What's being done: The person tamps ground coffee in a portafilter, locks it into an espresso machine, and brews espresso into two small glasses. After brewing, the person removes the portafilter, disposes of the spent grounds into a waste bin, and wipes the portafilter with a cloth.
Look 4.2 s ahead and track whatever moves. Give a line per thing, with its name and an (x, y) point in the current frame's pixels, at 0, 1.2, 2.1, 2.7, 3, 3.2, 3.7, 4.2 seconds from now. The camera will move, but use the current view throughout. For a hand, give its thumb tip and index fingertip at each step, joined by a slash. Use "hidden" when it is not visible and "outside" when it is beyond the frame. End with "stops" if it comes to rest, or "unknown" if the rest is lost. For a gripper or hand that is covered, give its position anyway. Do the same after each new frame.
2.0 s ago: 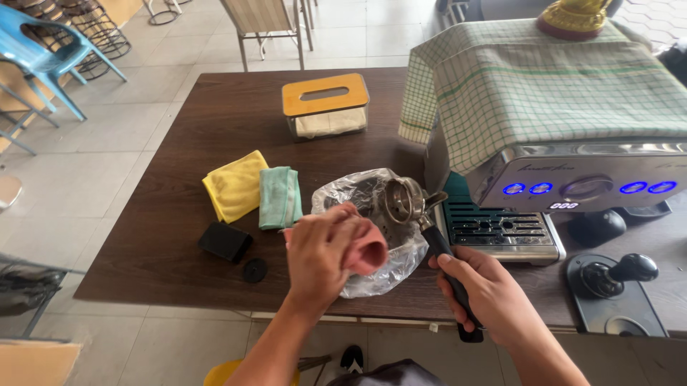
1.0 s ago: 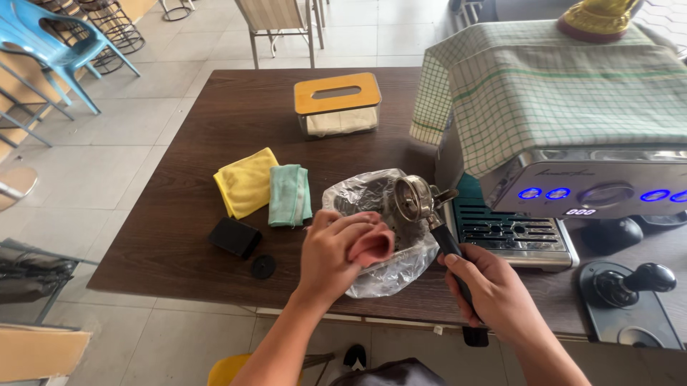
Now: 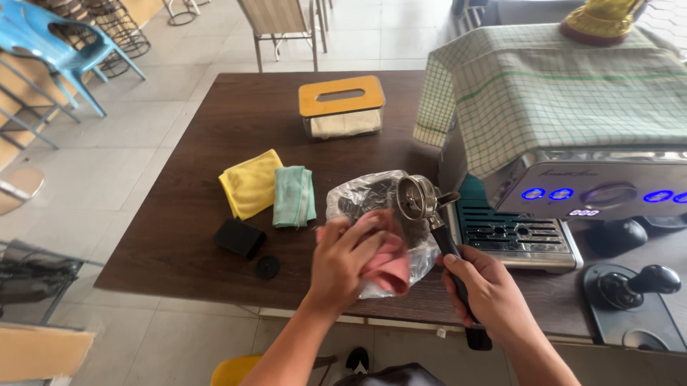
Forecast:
metal portafilter with black handle: (437, 223) (423, 233) (427, 234) (433, 227) (430, 227) (442, 225) (439, 229) (445, 229)
pink cloth: (383, 257) (331, 225) (392, 250) (375, 240) (391, 243) (370, 230) (372, 243) (358, 236)
left hand: (393, 256)/(385, 227) (335, 229)/(326, 209) (390, 238)/(399, 214) (377, 244)/(367, 216) (398, 242)/(402, 217) (377, 240)/(370, 213) (369, 238)/(371, 220) (366, 235)/(363, 212)
right hand: (451, 255)/(439, 264) (437, 267)/(444, 260) (446, 262)/(434, 275) (448, 258)/(441, 271) (445, 258)/(444, 274) (452, 256)/(451, 270) (459, 258)/(444, 269) (470, 262)/(450, 273)

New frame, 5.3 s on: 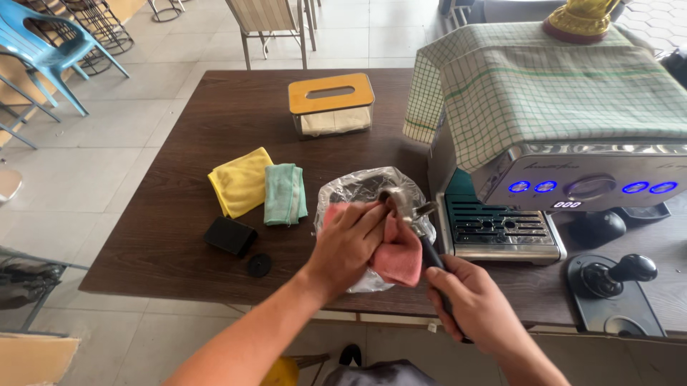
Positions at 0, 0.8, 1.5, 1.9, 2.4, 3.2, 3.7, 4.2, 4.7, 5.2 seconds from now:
metal portafilter with black handle: (420, 234) (430, 226) (414, 244) (428, 246) (426, 236) (410, 235) (433, 255) (414, 229) stops
pink cloth: (394, 250) (336, 221) (350, 215) (342, 215) (363, 230) (367, 237) (402, 255) (375, 212) (367, 224) (342, 214)
left hand: (380, 241)/(391, 218) (355, 234)/(357, 225) (359, 240)/(366, 233) (353, 230)/(366, 216) (372, 231)/(375, 220) (361, 223)/(379, 201) (385, 240)/(393, 224) (382, 247)/(395, 234) (388, 241)/(395, 230) (349, 246)/(361, 235)
right hand: (431, 271)/(428, 286) (441, 263)/(436, 272) (436, 275)/(445, 259) (447, 281)/(450, 275) (446, 266)/(433, 276) (419, 270)/(419, 264) (442, 269)/(432, 288) (422, 266)/(420, 270) (421, 269)/(419, 263) (421, 268)/(418, 273)

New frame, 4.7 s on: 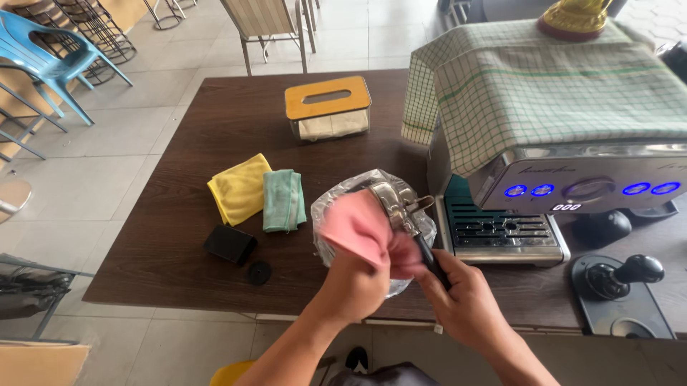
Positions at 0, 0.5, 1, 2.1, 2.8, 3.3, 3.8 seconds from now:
metal portafilter with black handle: (413, 231) (409, 234) (423, 244) (423, 273) (427, 239) (417, 223) (416, 225)
pink cloth: (363, 231) (338, 220) (386, 253) (399, 253) (389, 242) (311, 217) (342, 214)
left hand: (384, 247)/(391, 236) (345, 252)/(357, 241) (376, 241)/(393, 213) (390, 243)/(400, 244) (381, 238)/(383, 209) (338, 223)/(334, 202) (364, 226)/(346, 200)
right hand: (419, 275)/(417, 268) (420, 273)/(417, 278) (438, 278)/(426, 289) (438, 277)/(423, 288) (439, 272)/(427, 280) (436, 253)/(419, 266) (441, 253)/(422, 267)

